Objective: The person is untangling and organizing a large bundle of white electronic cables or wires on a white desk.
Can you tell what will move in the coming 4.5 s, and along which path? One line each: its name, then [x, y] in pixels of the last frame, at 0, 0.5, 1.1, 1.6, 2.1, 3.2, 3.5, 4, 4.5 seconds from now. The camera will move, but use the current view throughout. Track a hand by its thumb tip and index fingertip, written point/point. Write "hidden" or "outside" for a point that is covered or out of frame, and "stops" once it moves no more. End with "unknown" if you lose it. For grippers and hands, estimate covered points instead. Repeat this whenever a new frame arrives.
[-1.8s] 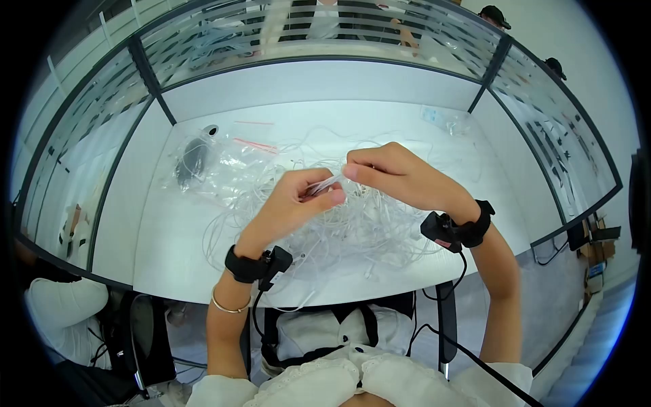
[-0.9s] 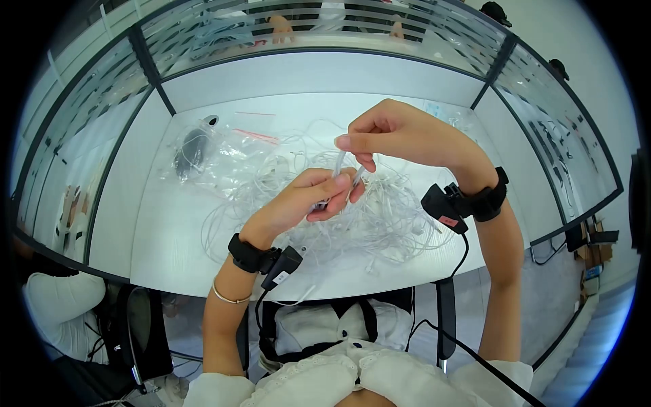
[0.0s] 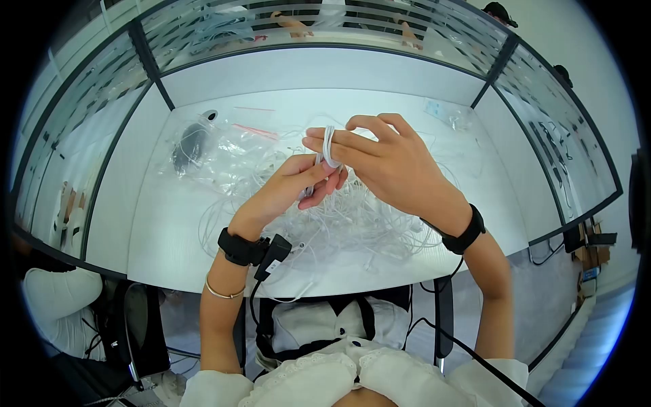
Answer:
white wired earphones: [328, 151] [337, 160] [327, 140] [328, 142] [334, 138] [345, 142] [337, 144] [325, 165] [335, 162]
left hand: [334, 157]/[328, 190] [338, 169]/[332, 174] [320, 151]/[323, 146] [326, 155]/[322, 156] [324, 154]/[322, 152] [327, 157]/[321, 171] [332, 157]/[334, 157] [322, 146]/[320, 154] [314, 140]/[321, 144]
right hand: [354, 162]/[336, 149] [354, 164]/[358, 159] [341, 146]/[327, 142] [342, 149]/[329, 147] [339, 156]/[315, 140] [351, 147]/[330, 137] [344, 153]/[324, 149] [337, 179]/[329, 180] [350, 177]/[349, 177]

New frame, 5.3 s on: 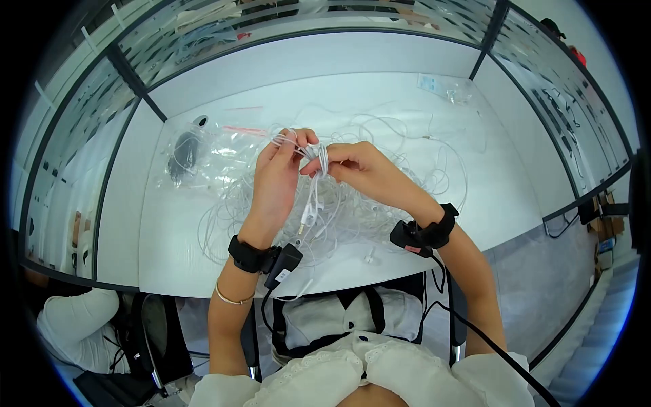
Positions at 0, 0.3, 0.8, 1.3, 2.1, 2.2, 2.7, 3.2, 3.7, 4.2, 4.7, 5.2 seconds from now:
white wired earphones: [317, 160] [314, 165] [316, 165] [330, 157] [315, 163] [317, 163] [313, 168] [326, 159] [322, 168] [325, 173] [329, 170] [317, 179]
left hand: [290, 134]/[301, 147] [281, 155]/[293, 146] [286, 133]/[295, 146] [301, 151]/[307, 131] [275, 129]/[292, 148] [269, 127]/[281, 148] [266, 136]/[279, 148] [300, 144]/[300, 164] [312, 166]/[319, 162] [316, 172]/[313, 175] [314, 169]/[319, 158] [319, 141]/[335, 150]
right hand: [333, 170]/[314, 172] [326, 173]/[321, 181] [329, 171]/[311, 178] [341, 160]/[318, 158] [323, 173]/[301, 171] [323, 173]/[301, 172] [319, 175]/[297, 173] [326, 157]/[313, 138] [329, 169]/[328, 164] [321, 169]/[321, 164] [326, 163]/[327, 157] [321, 167]/[318, 162]

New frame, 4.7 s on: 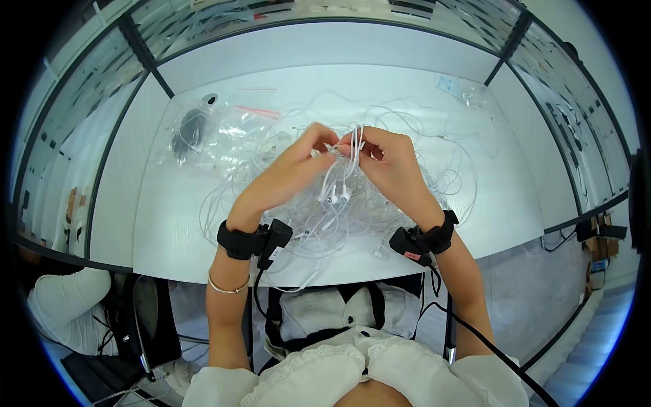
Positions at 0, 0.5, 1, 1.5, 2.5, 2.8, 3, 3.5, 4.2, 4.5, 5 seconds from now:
white wired earphones: [348, 159] [338, 167] [330, 163] [340, 156] [366, 138] [365, 138] [355, 138] [344, 143] [347, 142] [343, 144] [342, 145]
left hand: [334, 157]/[338, 145] [346, 127]/[359, 139] [331, 135]/[340, 141] [355, 159]/[361, 166] [349, 158]/[354, 168] [356, 171]/[363, 156] [358, 165]/[363, 153] [357, 151]/[361, 160] [351, 140]/[359, 155] [333, 125]/[349, 153] [331, 125]/[332, 150]
right hand: [346, 151]/[347, 145] [342, 155]/[339, 150] [345, 149]/[342, 140] [364, 131]/[363, 124] [423, 108]/[418, 103] [422, 106]/[415, 103] [407, 112]/[400, 110] [389, 129]/[377, 113] [366, 134]/[357, 143] [362, 137]/[363, 151] [358, 151]/[360, 155]

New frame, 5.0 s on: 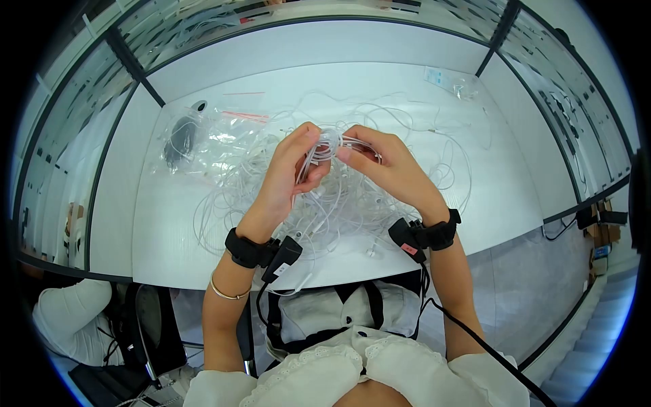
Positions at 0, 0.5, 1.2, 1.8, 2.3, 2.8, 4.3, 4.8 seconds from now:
white wired earphones: [327, 146] [336, 151] [350, 146] [359, 142] [351, 140] [342, 144] [312, 129] [299, 137]
left hand: [314, 126]/[316, 151] [319, 132]/[335, 141] [340, 151]/[347, 133] [339, 150]/[349, 146] [329, 136]/[342, 135] [332, 148]/[338, 135] [322, 142]/[319, 114] [288, 116]/[315, 105]
right hand: [343, 150]/[346, 154] [358, 133]/[366, 158] [381, 113]/[392, 146] [399, 102]/[422, 139] [399, 101]/[419, 140] [372, 120]/[381, 153] [365, 128]/[359, 161] [355, 139]/[345, 152]

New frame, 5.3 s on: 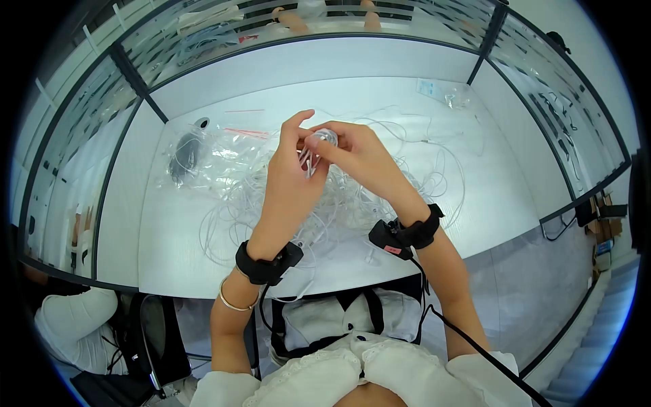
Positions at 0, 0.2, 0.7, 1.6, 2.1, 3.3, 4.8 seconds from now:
white wired earphones: [319, 144] [326, 136] [320, 158] [390, 97] stops
clear zip bag with red strip: hidden hidden hidden hidden hidden [195, 162] [356, 135]
left hand: [327, 156]/[311, 113] [329, 157]/[301, 108] [328, 171]/[324, 182] [292, 144]/[302, 137] [211, 150]/[211, 138] [165, 142]/[166, 132] [293, 150]/[290, 137]
right hand: [313, 143]/[308, 137] [330, 122]/[319, 123] [337, 141]/[334, 148] [399, 95]/[400, 99] [408, 90]/[403, 89] [349, 166]/[347, 163] [375, 111]/[367, 126]

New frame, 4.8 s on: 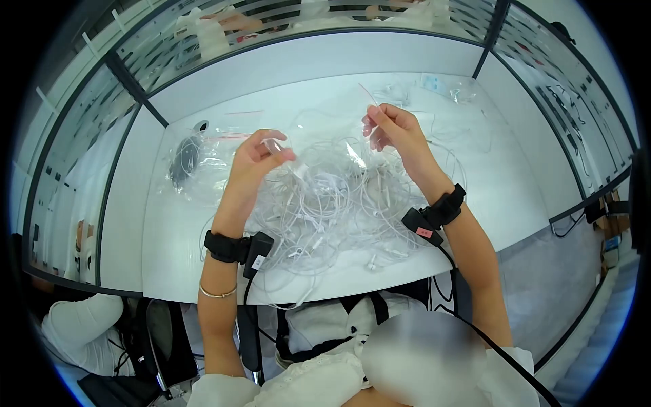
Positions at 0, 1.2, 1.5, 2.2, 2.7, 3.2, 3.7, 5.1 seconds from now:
clear zip bag with red strip: [355, 135] [345, 174] [344, 175] [329, 178] [322, 156] [328, 172] stops
clear zip bag with red strip: [290, 168] [215, 185] [211, 184] [218, 183] stops
left hand: [289, 153]/[286, 139] [192, 177]/[180, 169] [173, 160]/[169, 163] [273, 143]/[264, 154] [277, 144]/[267, 124] [341, 202]/[322, 127] [345, 193]/[322, 125] [348, 201]/[329, 119]
right hand: [374, 108]/[367, 125] [351, 148]/[342, 158] [350, 151]/[343, 161] [353, 135]/[330, 170] [345, 144]/[354, 158] [329, 165]/[357, 169] [333, 154]/[340, 165] [341, 152]/[326, 151]

